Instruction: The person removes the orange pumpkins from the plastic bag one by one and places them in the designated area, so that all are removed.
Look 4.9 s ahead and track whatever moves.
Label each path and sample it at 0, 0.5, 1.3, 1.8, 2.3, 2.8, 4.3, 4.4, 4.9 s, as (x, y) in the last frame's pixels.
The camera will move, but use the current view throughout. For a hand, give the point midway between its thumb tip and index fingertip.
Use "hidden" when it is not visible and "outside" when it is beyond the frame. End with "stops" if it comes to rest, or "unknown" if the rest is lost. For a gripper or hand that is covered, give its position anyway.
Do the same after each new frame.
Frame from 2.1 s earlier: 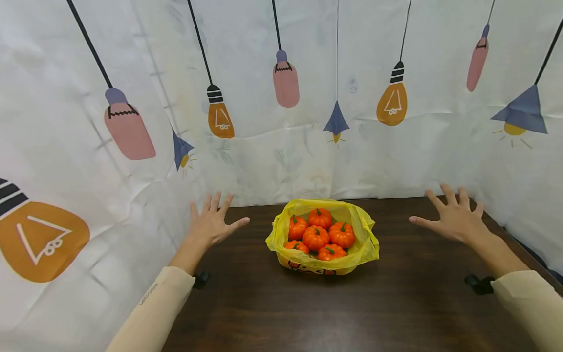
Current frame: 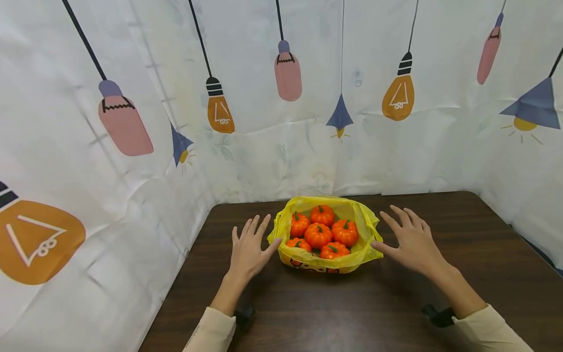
small orange pumpkin: (335, 252) (335, 252) (335, 252) (335, 252) (335, 252) (335, 255) (336, 249) (337, 247) (345, 233)
left hand: (266, 228) (272, 220) (277, 219) (280, 227) (282, 232) stops
right hand: (371, 230) (346, 230) (325, 239) (327, 244) (330, 250) (331, 256) (329, 248) (330, 246) (339, 232)

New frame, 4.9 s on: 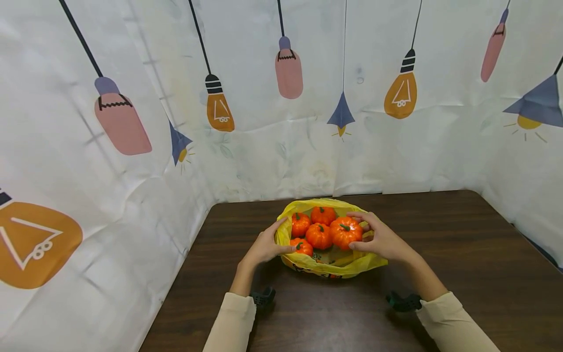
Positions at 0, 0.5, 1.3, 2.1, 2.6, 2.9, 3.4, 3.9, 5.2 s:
small orange pumpkin: (347, 233) (360, 219) (385, 208) (396, 214) (398, 223) (398, 224) (396, 222) (394, 216) (392, 215)
right hand: (341, 232) (356, 219) (384, 206) (395, 213) (396, 221) (396, 222) (395, 220) (391, 213) (370, 206)

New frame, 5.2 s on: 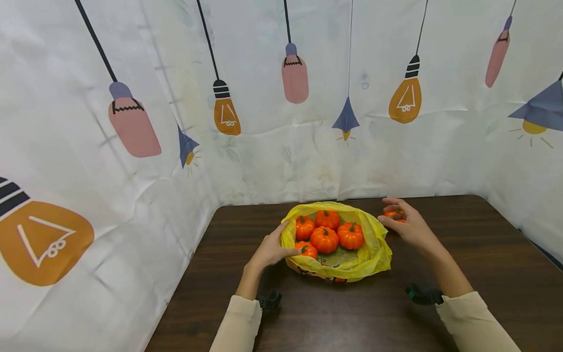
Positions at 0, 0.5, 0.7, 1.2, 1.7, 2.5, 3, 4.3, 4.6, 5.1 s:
small orange pumpkin: (350, 236) (350, 236) (350, 236) (350, 236) (350, 235) (350, 232) (349, 233) (352, 233) (353, 230) (354, 225)
right hand: (375, 209) (345, 221) (341, 226) (343, 230) (343, 232) (345, 232) (343, 234) (344, 230) (345, 227) (346, 224)

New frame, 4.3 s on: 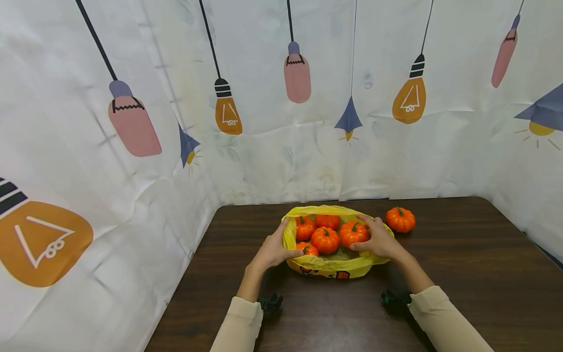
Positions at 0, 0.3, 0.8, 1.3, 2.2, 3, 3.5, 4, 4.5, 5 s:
small orange pumpkin: (354, 235) (355, 231) (356, 226) (361, 222) (380, 214) (398, 209) (410, 208) (423, 212) (431, 215) (436, 217)
right hand: (346, 232) (347, 229) (348, 226) (353, 222) (373, 213) (393, 207) (406, 206) (419, 210) (429, 213) (434, 215)

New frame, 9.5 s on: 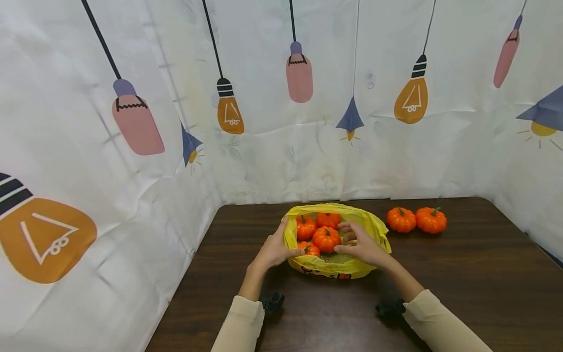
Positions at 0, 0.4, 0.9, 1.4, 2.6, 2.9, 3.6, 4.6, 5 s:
small orange pumpkin: (326, 240) (326, 240) (326, 240) (327, 240) (333, 233) (336, 231) (345, 228) (374, 232) (384, 232)
right hand: (330, 239) (325, 238) (322, 239) (322, 239) (329, 232) (332, 229) (341, 228) (373, 232) (384, 232)

